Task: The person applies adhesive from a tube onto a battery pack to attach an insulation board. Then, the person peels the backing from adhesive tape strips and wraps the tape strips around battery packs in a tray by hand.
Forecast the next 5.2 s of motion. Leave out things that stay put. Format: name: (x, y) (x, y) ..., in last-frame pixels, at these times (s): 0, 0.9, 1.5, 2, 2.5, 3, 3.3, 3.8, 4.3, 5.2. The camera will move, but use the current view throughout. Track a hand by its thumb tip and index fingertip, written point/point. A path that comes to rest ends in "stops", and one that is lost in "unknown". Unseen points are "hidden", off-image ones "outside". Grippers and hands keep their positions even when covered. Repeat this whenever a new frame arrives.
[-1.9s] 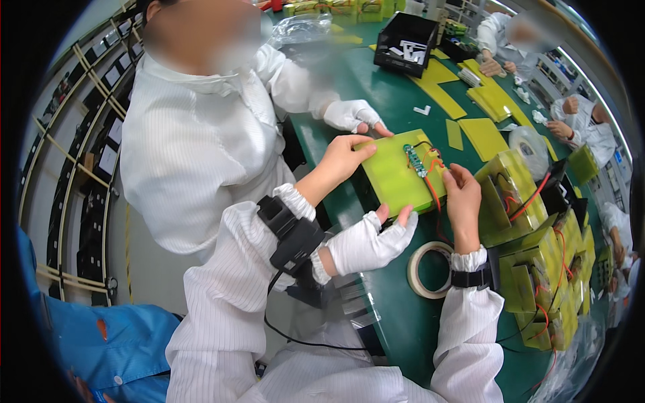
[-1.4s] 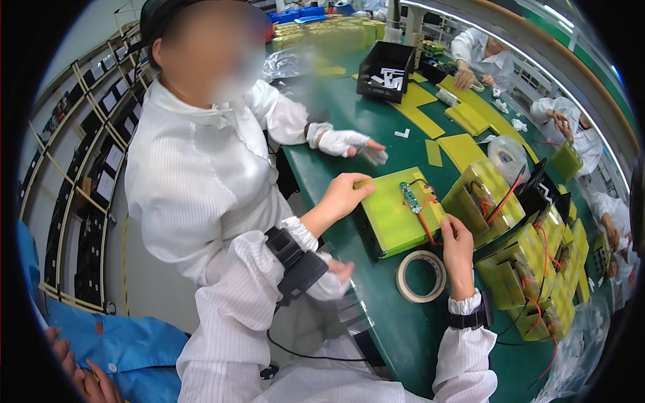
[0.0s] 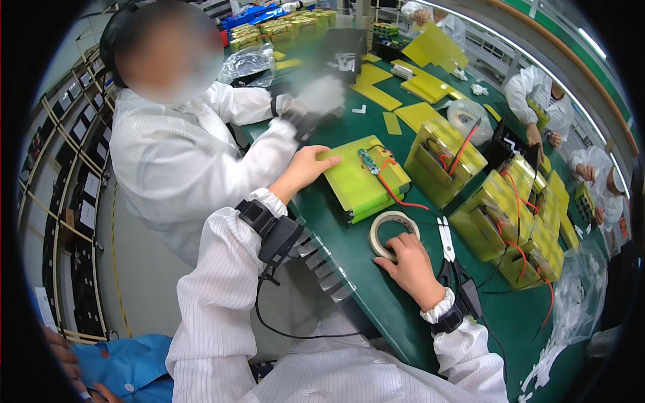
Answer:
battery pack with yellow board, circuit board and red wire: (365, 176) (359, 177) (359, 177) (381, 193) (381, 176) stops
roll of beige masking tape: (394, 236) (420, 254) stops
left hand: (338, 157)/(329, 152) (353, 161)/(339, 147) (357, 165)/(341, 148) (370, 173)/(363, 173) (333, 139)/(345, 136) (350, 220)/(349, 218) (340, 257)/(339, 250) (375, 308)/(383, 300) (402, 296)/(412, 284) (398, 276)/(404, 268)
right hand: (382, 256)/(391, 247) (412, 187)/(418, 182) (400, 179)/(397, 186) (411, 189)/(416, 182) (448, 358)/(444, 350) (461, 360)/(455, 355) (462, 359)/(456, 354) (462, 359)/(456, 354) (467, 356)/(460, 351) (462, 345)/(455, 340)

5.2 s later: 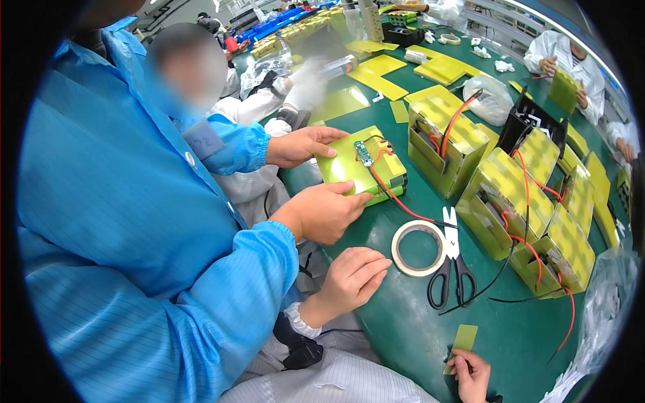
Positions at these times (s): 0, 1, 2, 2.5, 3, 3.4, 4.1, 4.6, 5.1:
left hand: (385, 269)/(389, 262) (435, 234)/(444, 211) (428, 314)/(441, 302) (430, 313)/(442, 302) (430, 314)/(443, 303) (430, 313)/(442, 303) (430, 313)/(441, 303) (426, 312)/(437, 302) (424, 311)/(438, 302)

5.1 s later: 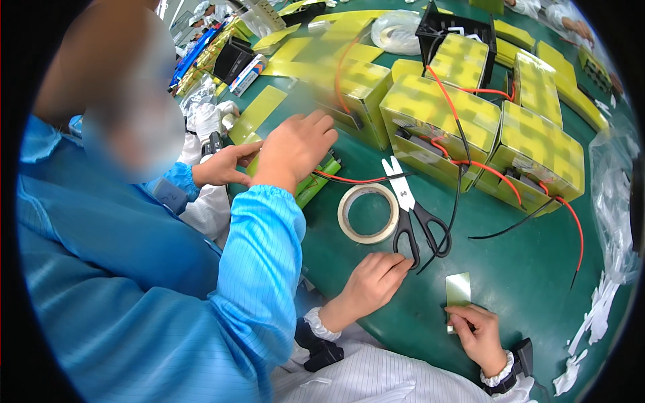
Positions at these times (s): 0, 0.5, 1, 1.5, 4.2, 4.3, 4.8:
small yellow insulation board strip: (459, 301) (453, 300) (441, 292) (474, 269) (452, 295) (452, 295) hidden
left hand: (401, 274)/(410, 261) (395, 278)/(404, 268) (446, 326)/(471, 291) (472, 335)/(501, 319) (446, 391)/(470, 375) (447, 388)/(472, 371) (426, 367)/(452, 353)
right hand: (455, 316)/(452, 310) (474, 333)/(473, 322) (506, 323)/(509, 312) unknown

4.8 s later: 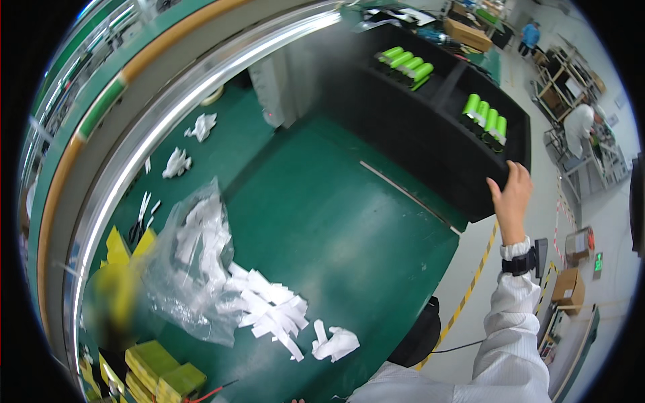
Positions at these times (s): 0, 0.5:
right hand: (494, 180)/(512, 161) (434, 131)/(455, 128)

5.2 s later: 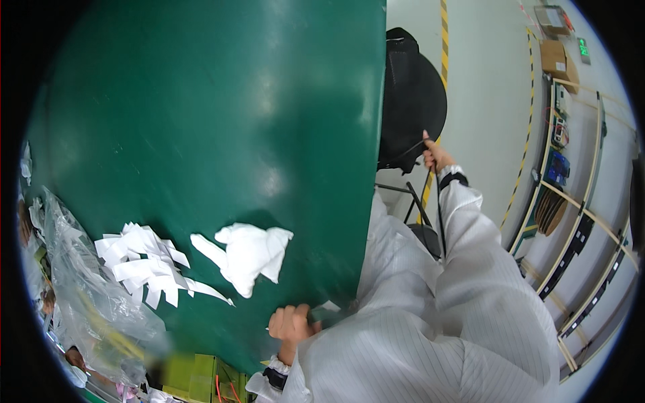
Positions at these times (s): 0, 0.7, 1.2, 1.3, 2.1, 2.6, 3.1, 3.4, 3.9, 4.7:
dark green adhesive strip: (324, 313) (317, 307) outside hidden hidden hidden hidden hidden hidden hidden
dark green adhesive strip with white backing: (324, 313) (317, 307) outside hidden hidden hidden hidden hidden hidden hidden
left hand: (318, 310)/(306, 306) (320, 309)/(304, 312) outside unknown
right hand: (424, 131)/(431, 149) (427, 74)/(437, 79) outside unknown

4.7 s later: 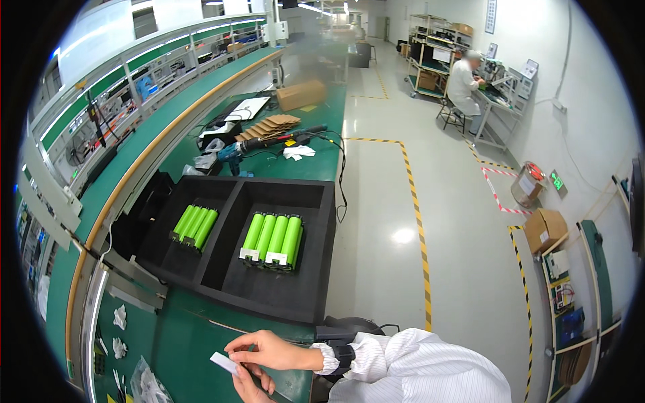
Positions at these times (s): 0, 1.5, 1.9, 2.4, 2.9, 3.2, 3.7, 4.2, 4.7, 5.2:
dark green adhesive strip: (254, 375) (238, 392) (233, 398) outside outside (201, 377) (262, 233) (269, 249) (269, 256) (269, 255)
dark green adhesive strip with white backing: (234, 369) (234, 400) outside outside hidden (167, 398) (217, 220) (230, 230) (231, 240) (230, 240)
left hand: (234, 365)/(254, 370) (249, 394)/(236, 383) (241, 399)/(235, 389) outside unknown
right hand: (234, 355)/(228, 350) (227, 382)/(230, 381) (225, 388)/(221, 387) outside outside (237, 395)/(230, 384) (297, 236)/(295, 231) (298, 242)/(297, 242) (297, 250)/(297, 248) (297, 252)/(295, 251)

